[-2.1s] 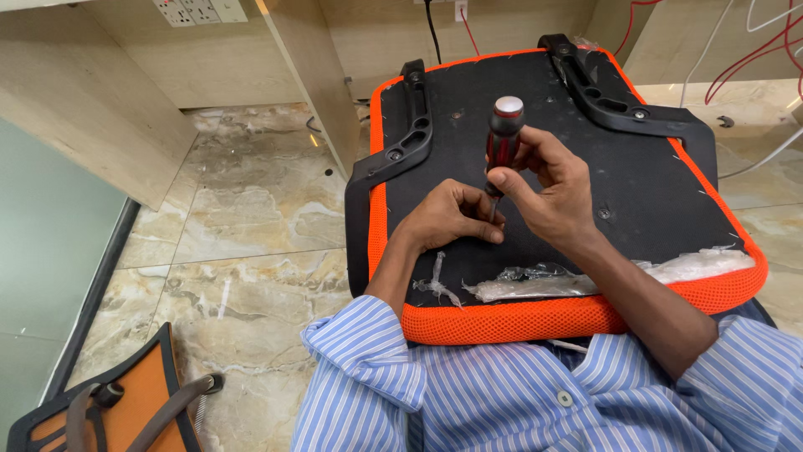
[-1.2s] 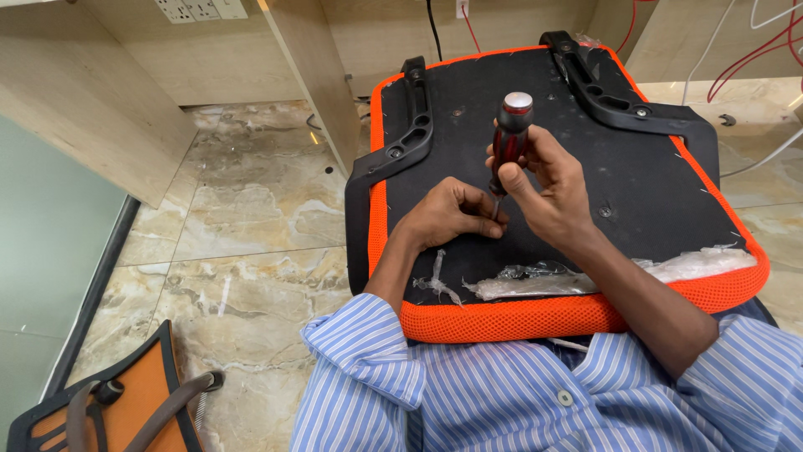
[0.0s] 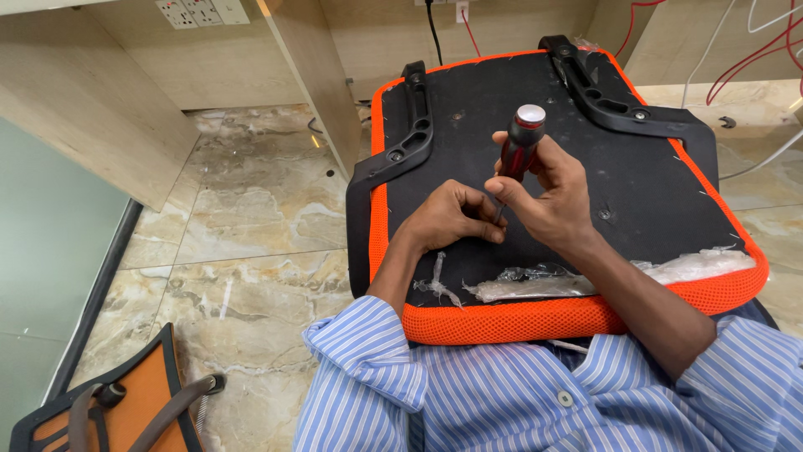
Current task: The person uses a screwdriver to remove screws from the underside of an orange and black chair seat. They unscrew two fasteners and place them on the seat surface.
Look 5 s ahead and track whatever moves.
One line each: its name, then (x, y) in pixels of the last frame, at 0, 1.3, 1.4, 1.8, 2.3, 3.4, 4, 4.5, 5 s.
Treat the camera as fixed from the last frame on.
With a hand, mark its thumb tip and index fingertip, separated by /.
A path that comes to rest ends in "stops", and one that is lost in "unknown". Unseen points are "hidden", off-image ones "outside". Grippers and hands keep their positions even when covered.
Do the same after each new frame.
red and black screwdriver: (516, 158) (511, 149) (513, 146) (515, 151) (511, 153) (517, 149) (517, 152) (530, 164) (533, 166)
left hand: (500, 239)/(500, 226) (502, 228)/(501, 221) (498, 218)/(509, 211) (500, 225)/(501, 215) (500, 222)/(503, 217) (502, 215)/(513, 210) (507, 222)/(516, 210) stops
right hand: (488, 187)/(500, 139) (503, 166)/(502, 136) (508, 161)/(500, 137) (493, 176)/(504, 123) (503, 173)/(502, 131) (513, 165)/(504, 131) (501, 170)/(507, 122) (505, 172)/(512, 122) (502, 171)/(508, 133)

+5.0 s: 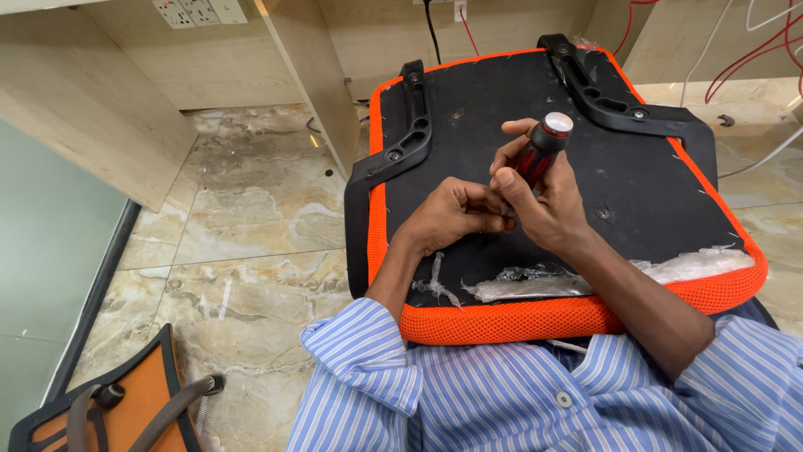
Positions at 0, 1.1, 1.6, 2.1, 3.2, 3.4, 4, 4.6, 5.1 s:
red and black screwdriver: (532, 166) (509, 155) (510, 155) (515, 152) (515, 154) (517, 150) (505, 152) stops
right hand: (501, 171)/(507, 132) (501, 176)/(505, 129) (515, 166)/(512, 125) (508, 166)/(516, 122) (500, 178)/(510, 114) (516, 165)/(510, 113) (499, 174)/(511, 118) (504, 168)/(502, 125) (503, 167)/(514, 115)

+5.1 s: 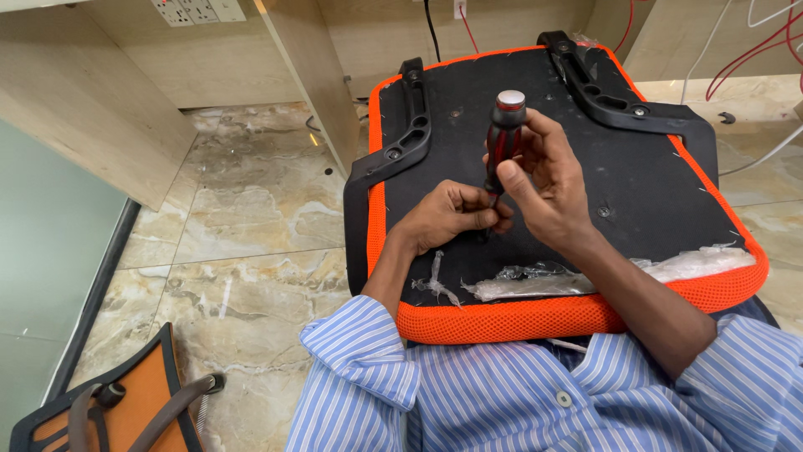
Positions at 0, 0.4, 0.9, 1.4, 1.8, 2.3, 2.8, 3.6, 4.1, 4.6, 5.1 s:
red and black screwdriver: (502, 147) (513, 146) (513, 146) (512, 148) (515, 147) (513, 148) (510, 151) (524, 157) (514, 147) (524, 147) (521, 154)
right hand: (503, 166)/(514, 113) (511, 162)/(537, 95) (515, 160)/(545, 95) (495, 170)/(543, 94) (510, 171)/(538, 104) (498, 171)/(541, 93) (499, 176)/(544, 97) (499, 174)/(564, 95) (506, 168)/(551, 88) (512, 168)/(565, 87) (502, 171)/(561, 88)

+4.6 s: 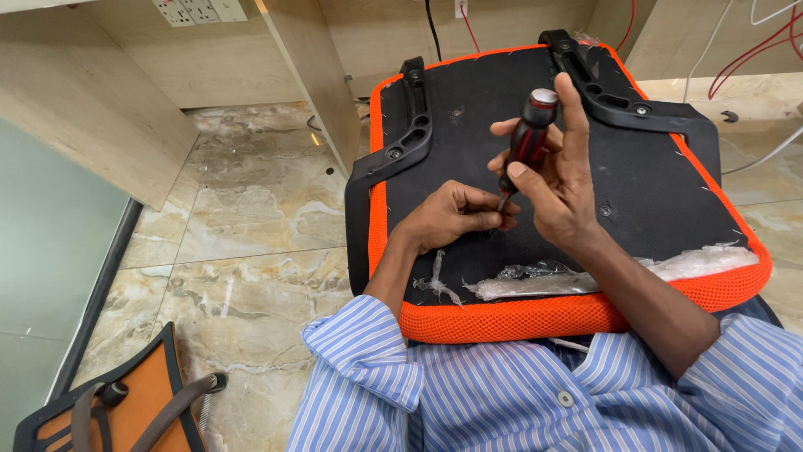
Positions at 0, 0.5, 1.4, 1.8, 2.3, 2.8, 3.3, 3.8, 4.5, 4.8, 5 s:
red and black screwdriver: (524, 147) (522, 154) (523, 146) (522, 159) (517, 146) (511, 142) (510, 150) (518, 150) (502, 150) stops
left hand: (500, 221)/(515, 208) (500, 229)/(508, 213) (499, 226)/(511, 209) (499, 231)/(502, 217) (500, 225)/(508, 213) (498, 222)/(510, 211) (499, 229)/(509, 214) (500, 230)/(511, 216) (499, 227)/(506, 216) (497, 225)/(508, 212) (500, 227)/(499, 219)
right hand: (513, 168)/(566, 87) (502, 171)/(562, 88) (499, 164)/(554, 95) (492, 178)/(551, 94) (491, 175)/(552, 92) (487, 181)/(543, 91) (512, 187)/(542, 92) (512, 172)/(544, 86) (487, 184)/(531, 95) (498, 171)/(530, 90) (495, 177)/(532, 96)

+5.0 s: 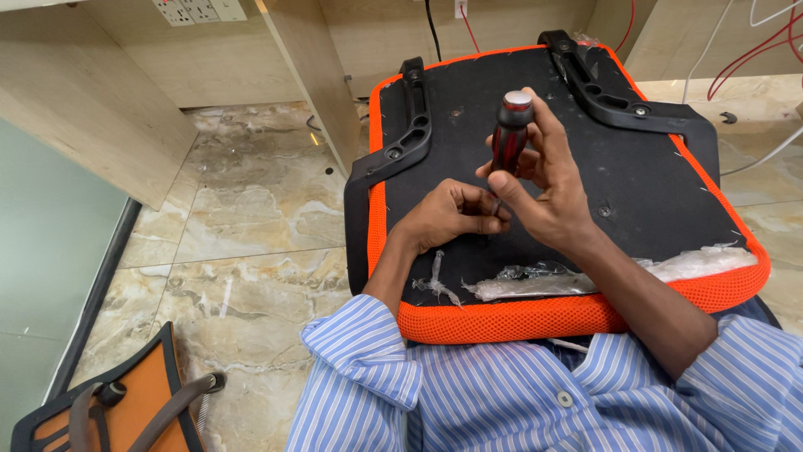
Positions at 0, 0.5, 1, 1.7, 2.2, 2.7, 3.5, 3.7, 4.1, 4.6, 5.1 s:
right hand: (495, 177)/(532, 96) (498, 176)/(542, 93) (510, 173)/(556, 90) (491, 175)/(547, 89) (488, 178)/(542, 89) (499, 167)/(527, 100) (494, 179)/(538, 92) (497, 177)/(542, 92) (495, 178)/(551, 96) (493, 181)/(551, 93) (492, 182)/(542, 95)

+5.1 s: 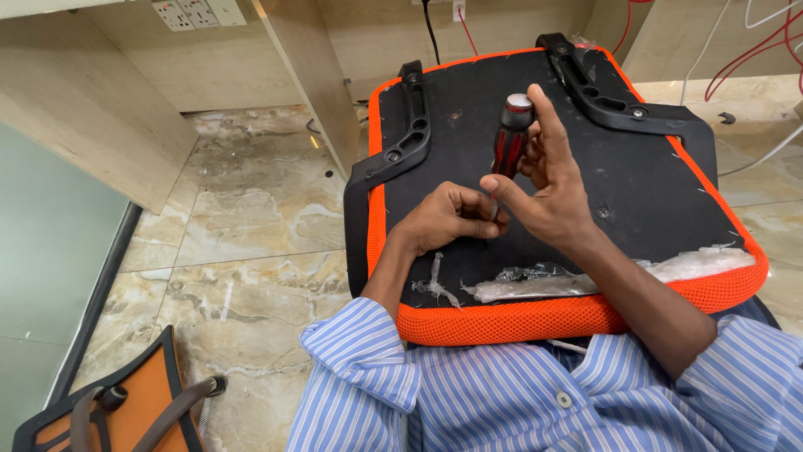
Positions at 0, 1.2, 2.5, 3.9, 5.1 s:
right hand: (490, 182)/(540, 95) (488, 183)/(509, 113) (499, 180)/(511, 126) (488, 177)/(504, 126) (495, 179)/(511, 132)

